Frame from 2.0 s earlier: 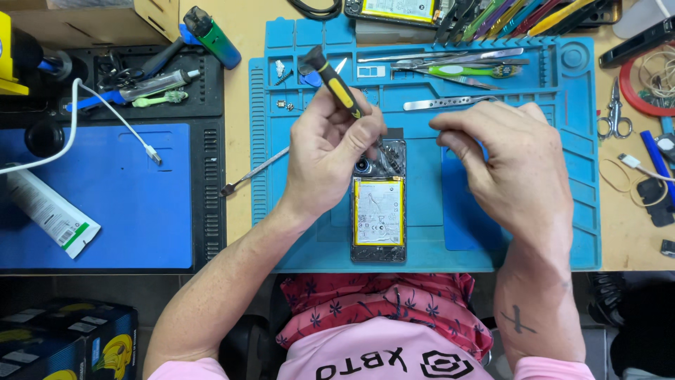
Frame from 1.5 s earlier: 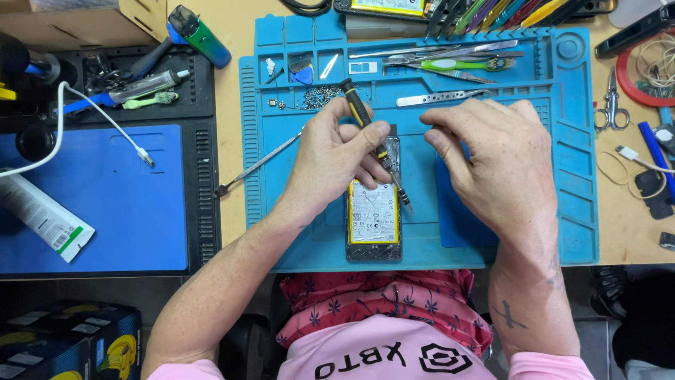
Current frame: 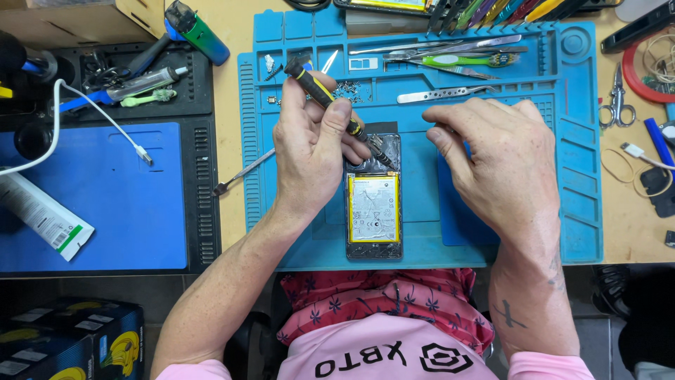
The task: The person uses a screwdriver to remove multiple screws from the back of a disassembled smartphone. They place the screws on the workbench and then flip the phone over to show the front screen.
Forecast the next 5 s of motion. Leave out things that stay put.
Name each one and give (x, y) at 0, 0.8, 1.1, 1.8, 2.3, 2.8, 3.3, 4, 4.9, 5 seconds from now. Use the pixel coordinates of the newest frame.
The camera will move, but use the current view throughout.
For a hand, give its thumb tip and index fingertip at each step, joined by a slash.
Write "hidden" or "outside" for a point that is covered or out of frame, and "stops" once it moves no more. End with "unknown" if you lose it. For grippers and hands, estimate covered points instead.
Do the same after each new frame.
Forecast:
black and yellow screwdriver: (340, 116) (370, 130) (392, 174) (408, 167) (354, 113) (355, 119) (353, 164) (372, 153) (365, 157) (374, 151)
left hand: (343, 101)/(335, 90) (389, 135)/(367, 107) (431, 180)/(397, 157) (419, 162)/(420, 155) (369, 126)/(360, 130) (369, 132)/(359, 131) (374, 178)/(388, 143) (387, 172)/(380, 140) (388, 178)/(380, 136) (377, 165)/(385, 151)
right hand: (431, 127)/(428, 118) (434, 126)/(431, 98) (397, 191)/(386, 142) (435, 178)/(389, 148) (434, 115)/(411, 99) (412, 118)/(397, 106) (346, 168)/(335, 122) (364, 154)/(341, 130) (355, 172)/(341, 138) (379, 129)/(349, 138)

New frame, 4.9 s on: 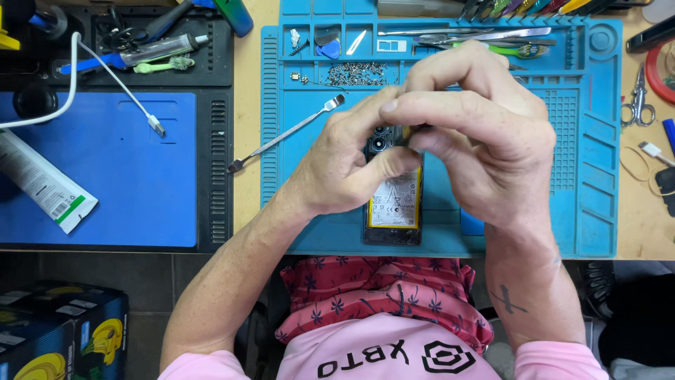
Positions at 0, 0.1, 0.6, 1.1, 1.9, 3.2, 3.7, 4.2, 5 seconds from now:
black and yellow screwdriver: (405, 133) (412, 129) (409, 125) (355, 87) (344, 95) (369, 112) (378, 122) (386, 132) (390, 124)
left hand: (422, 158)/(414, 117) (407, 147)/(417, 132) (428, 160)/(401, 120) (374, 88)/(361, 76) (347, 76)/(335, 60) (391, 120)/(377, 78) (386, 146)/(397, 142) (395, 141)/(396, 122) (389, 134)/(392, 120)
right hand: (405, 143)/(387, 110) (427, 102)/(397, 110) (389, 141)/(381, 100) (430, 96)/(417, 97) (433, 102)/(424, 91) (391, 145)/(388, 56) (374, 140)/(377, 128) (401, 136)/(371, 106) (405, 116)/(373, 95)

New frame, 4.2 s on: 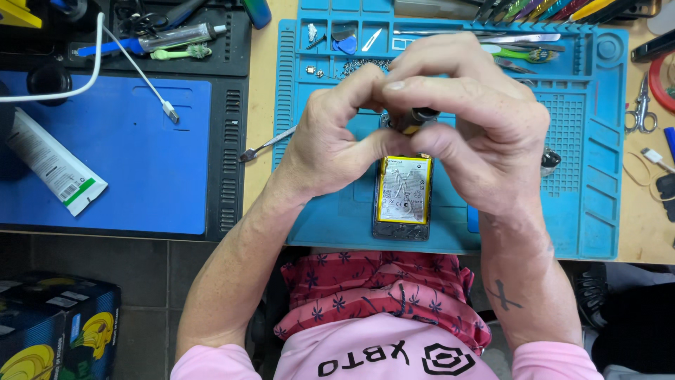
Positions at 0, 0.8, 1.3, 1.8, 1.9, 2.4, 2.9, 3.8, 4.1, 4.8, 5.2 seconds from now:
black and yellow screwdriver: (409, 122) (412, 115) (414, 111) (413, 117) (415, 113) (347, 77) (359, 99) (364, 102) (378, 109) (377, 102) (354, 75)
left hand: (414, 133)/(416, 114) (408, 127)/(412, 113) (412, 132)/(419, 101) (425, 146)/(406, 104) (408, 135)/(419, 106) (370, 89)/(359, 74) (370, 98)/(369, 66) (369, 81)/(374, 57) (389, 98)/(387, 81) (389, 96)/(388, 80) (361, 66)/(356, 41)
right hand: (429, 123)/(398, 95) (434, 104)/(400, 85) (423, 99)/(402, 88) (419, 137)/(397, 89) (436, 110)/(396, 83) (419, 101)/(404, 71) (415, 120)/(415, 113) (389, 146)/(389, 142) (401, 135)/(403, 131) (404, 137)/(406, 132) (401, 136)/(401, 137)

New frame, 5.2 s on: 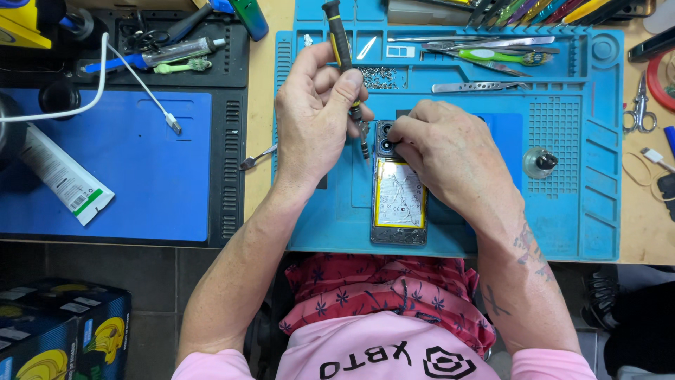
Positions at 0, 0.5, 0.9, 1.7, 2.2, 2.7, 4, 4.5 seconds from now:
black and yellow screwdriver: (349, 82) (371, 105) (375, 109) (340, 72) (354, 72) (384, 100) (390, 104) (394, 106)
left hand: (355, 73)/(350, 50) (381, 99)/(378, 80) (387, 103)/(380, 87) (346, 64)/(337, 44) (363, 76)/(345, 48) (382, 106)/(371, 76) (387, 116)/(397, 87) (388, 125)/(386, 99)
right hand: (397, 140)/(398, 140) (402, 141)/(397, 136) (400, 139)/(402, 137) (405, 143)/(401, 139) (408, 142)/(404, 137) (360, 108)/(358, 63) (392, 96)/(370, 66) (375, 118)/(362, 91)

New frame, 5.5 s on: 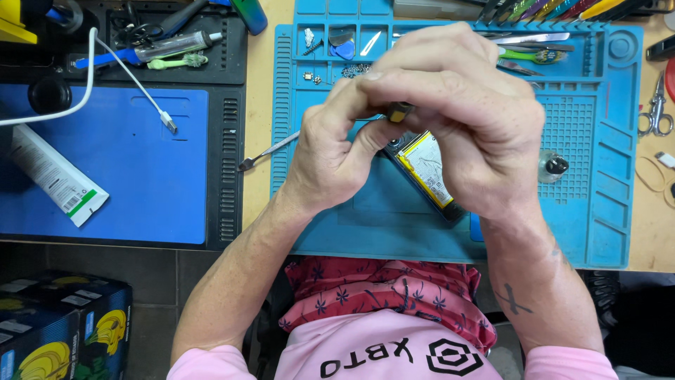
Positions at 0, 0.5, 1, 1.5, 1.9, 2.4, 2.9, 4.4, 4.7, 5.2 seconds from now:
black and yellow screwdriver: (397, 114) (342, 89) (305, 68) (343, 81) (344, 82) (371, 106) (385, 108) hidden hidden hidden
opened smartphone with yellow-edged battery: (419, 163) (419, 163) (419, 163) (419, 163) (419, 163) (427, 178) stops
left hand: (402, 126)/(397, 98) (376, 99)/(366, 89) (318, 60)/(311, 56) (362, 88)/(352, 82) (366, 88)/(354, 85) (385, 111)/(376, 104) (407, 125)/(390, 101) (383, 125)/(377, 148) (392, 128)/(398, 132) (405, 131)/(392, 137)
right hand: (403, 100)/(369, 91) (453, 58)/(415, 25) (391, 138)/(398, 141) (394, 94)/(405, 100) (392, 100)/(390, 100) (409, 126)/(412, 122) (422, 89)/(395, 56) (421, 106)/(369, 134) (422, 106)/(380, 114) (405, 146)/(378, 116)

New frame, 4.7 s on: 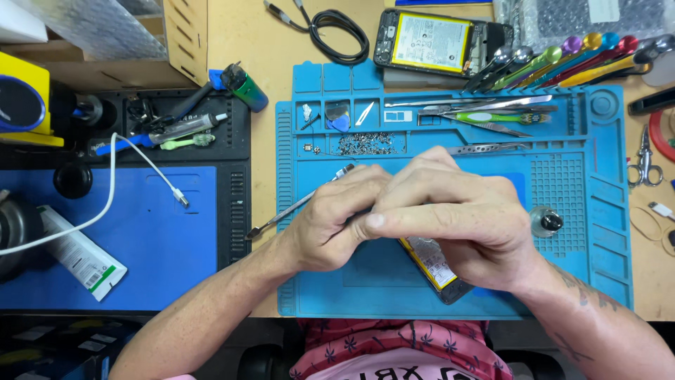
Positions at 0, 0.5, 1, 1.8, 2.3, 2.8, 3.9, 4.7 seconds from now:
black and yellow screwdriver: hidden hidden hidden hidden (353, 173) (365, 167) (351, 166) (345, 158)
left hand: (386, 223)/(392, 214) (398, 219)/(387, 219) (387, 211)/(380, 222) (390, 223)/(397, 208) (362, 187)/(370, 172) (376, 167)/(361, 146) (354, 165)/(359, 139) (348, 158)/(352, 133)
right hand: (410, 216)/(372, 222) (397, 250)/(371, 220) (419, 224)/(382, 214) (425, 209)/(378, 221) (416, 159)/(383, 138) (402, 215)/(403, 189) (373, 202)/(391, 206) (377, 207)/(385, 208)

